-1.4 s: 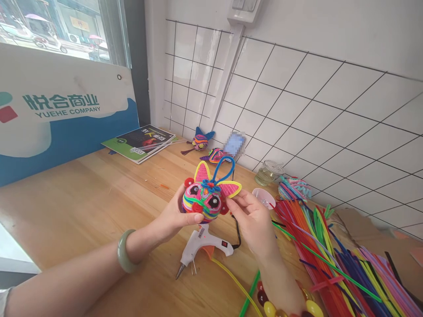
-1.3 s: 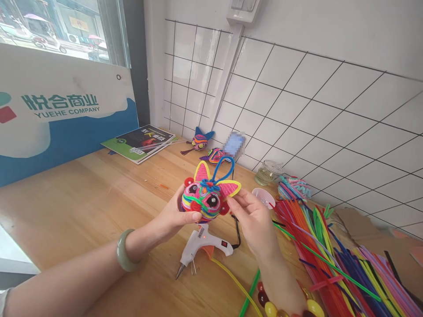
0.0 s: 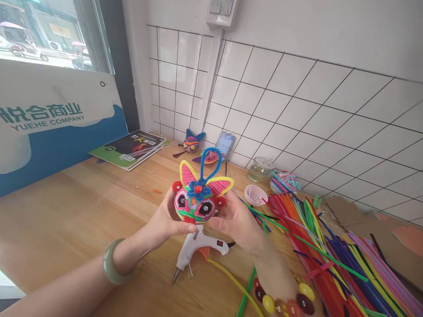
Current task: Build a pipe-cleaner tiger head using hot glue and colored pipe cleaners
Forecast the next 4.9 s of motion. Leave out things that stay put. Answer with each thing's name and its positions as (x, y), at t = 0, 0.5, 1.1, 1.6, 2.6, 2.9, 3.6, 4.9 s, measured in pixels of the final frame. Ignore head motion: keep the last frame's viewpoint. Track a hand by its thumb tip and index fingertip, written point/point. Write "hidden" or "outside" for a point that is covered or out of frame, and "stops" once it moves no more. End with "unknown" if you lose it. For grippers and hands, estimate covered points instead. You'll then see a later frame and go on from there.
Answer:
multicolored pipe-cleaner tiger head with blue loop: (197, 200) (202, 204) (197, 210) stops
left hand: (197, 228)/(193, 187) (184, 218)/(197, 191) (192, 216)/(195, 193) (192, 218)/(196, 194) (196, 225)/(195, 198) (196, 225)/(195, 198) (199, 226)/(201, 200) (192, 216)/(197, 197)
right hand: (210, 220)/(208, 188) (208, 224)/(210, 194) (205, 228)/(209, 187) (203, 225)/(203, 196) (211, 204)/(210, 199) (210, 205)/(210, 198) (209, 203)/(209, 200) (216, 199)/(211, 193)

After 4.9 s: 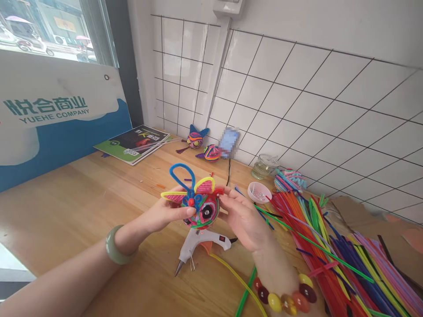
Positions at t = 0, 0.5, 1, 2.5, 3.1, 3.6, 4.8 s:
multicolored pipe-cleaner tiger head with blue loop: (199, 204) (194, 197) (197, 209) (187, 188) stops
white hot glue gun: (198, 238) (198, 238) (198, 238) (197, 237) (242, 199) (246, 186) (239, 190)
left hand: (196, 210)/(200, 192) (188, 202)/(195, 183) (192, 218)/(201, 196) (182, 194)/(188, 175) (186, 203)/(190, 179) (187, 204)/(190, 174) (189, 206)/(195, 180)
right hand: (220, 195)/(215, 189) (225, 198)/(223, 196) (219, 205)/(207, 195) (205, 245)/(211, 243) (247, 206)/(240, 219) (238, 198)/(237, 199) (232, 201)/(232, 196)

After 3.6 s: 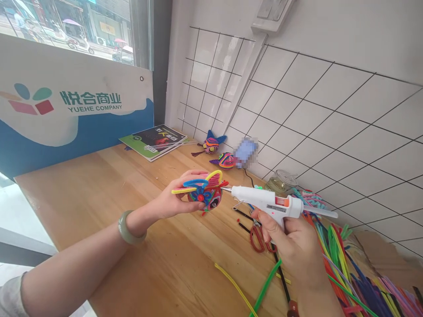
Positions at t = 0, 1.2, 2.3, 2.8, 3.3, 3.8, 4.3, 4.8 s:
white hot glue gun: (268, 202) (259, 204) (260, 204) (262, 204) (264, 204) (271, 203) (279, 202) (216, 239)
left hand: (205, 208)/(210, 179) (205, 211)/(215, 186) (205, 210)/(214, 185) (206, 210)/(215, 185) (206, 210)/(215, 185) (205, 210)/(212, 182) (206, 208)/(209, 188) (206, 202)/(210, 188)
right hand: (260, 213)/(255, 213) (252, 214)/(250, 208) (253, 215)/(251, 210) (253, 216)/(252, 209) (254, 217)/(251, 206) (260, 214)/(257, 211) (283, 203)/(263, 216) (220, 232)/(224, 248)

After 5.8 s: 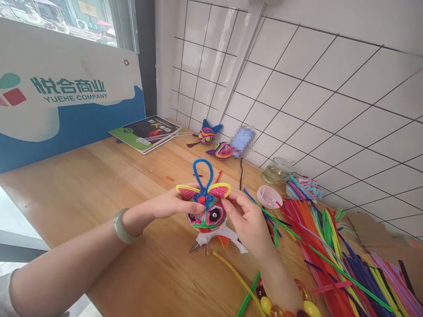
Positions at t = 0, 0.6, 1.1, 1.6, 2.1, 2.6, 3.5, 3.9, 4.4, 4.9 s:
left hand: (204, 209)/(209, 199) (208, 204)/(217, 199) (209, 201)/(214, 199) (208, 199)/(213, 198) (209, 201)/(212, 202) (209, 203)/(214, 200) (208, 203)/(213, 201) (208, 202)/(213, 202) (197, 181)/(208, 200) (195, 182)/(208, 200)

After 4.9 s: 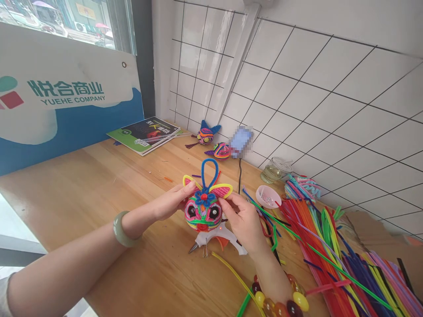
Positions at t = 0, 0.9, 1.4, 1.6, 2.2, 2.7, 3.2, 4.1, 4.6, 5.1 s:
multicolored pipe-cleaner tiger head with blue loop: (204, 207) (204, 207) (204, 207) (205, 207) (207, 204) (212, 201) (212, 199) (209, 192) (212, 195) (212, 196)
left hand: (193, 183)/(206, 201) (194, 183)/(207, 200) (194, 183)/(207, 201) (195, 183)/(207, 200) (201, 195)/(213, 194) (206, 221)/(214, 195) (204, 218)/(215, 194) (203, 204)/(210, 182) (204, 208)/(211, 186) (203, 214)/(210, 187)
right hand: (220, 199)/(213, 200) (220, 199)/(213, 196) (221, 199)/(213, 197) (220, 198)/(214, 196) (223, 197)/(217, 200) (226, 195)/(220, 198) (231, 195)/(220, 190) (223, 205)/(230, 177) (219, 210)/(218, 189) (219, 211)/(218, 188)

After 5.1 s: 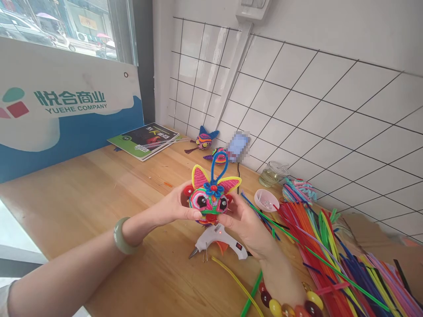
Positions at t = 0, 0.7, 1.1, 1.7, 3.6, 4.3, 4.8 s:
multicolored pipe-cleaner tiger head with blue loop: (211, 200) (212, 191) (207, 193) (195, 178) (197, 179) (199, 181) (196, 178)
left hand: (202, 217)/(209, 191) (205, 209)/(208, 180) (206, 201)/(206, 187) (193, 180)/(197, 173) (195, 179)/(200, 177) stops
right hand: (218, 215)/(217, 192) (220, 202)/(218, 190) (212, 204)/(215, 186) (259, 196)/(261, 183) (297, 220)/(297, 219) (296, 227)/(292, 228) (296, 219)/(293, 222)

